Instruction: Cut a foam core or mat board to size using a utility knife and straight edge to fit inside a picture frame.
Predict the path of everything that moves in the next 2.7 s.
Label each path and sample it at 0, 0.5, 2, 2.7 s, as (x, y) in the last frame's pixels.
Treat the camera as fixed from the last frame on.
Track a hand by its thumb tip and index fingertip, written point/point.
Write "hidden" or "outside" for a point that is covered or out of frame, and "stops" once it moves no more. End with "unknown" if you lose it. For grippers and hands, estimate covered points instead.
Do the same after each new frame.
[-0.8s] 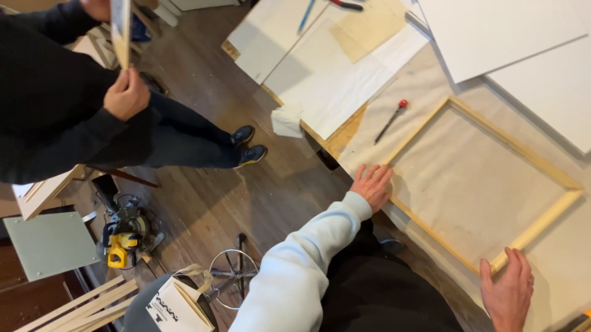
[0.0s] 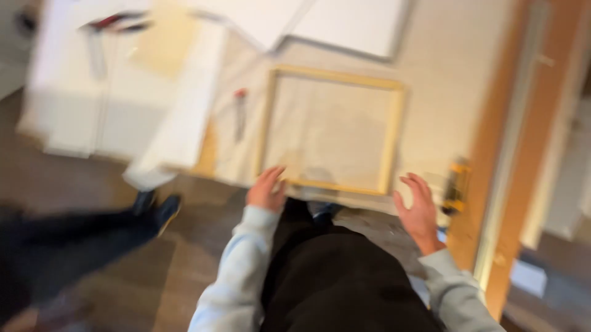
yellow and black utility knife: (455, 186) (456, 186) (353, 195) (333, 205)
left hand: (284, 184)/(285, 171) (308, 193)/(308, 190) (366, 198)/(365, 190) (352, 209)/(347, 207)
right hand: (397, 194)/(406, 180) (450, 204)/(467, 195) (465, 222)/(488, 213) (469, 227)/(487, 225)

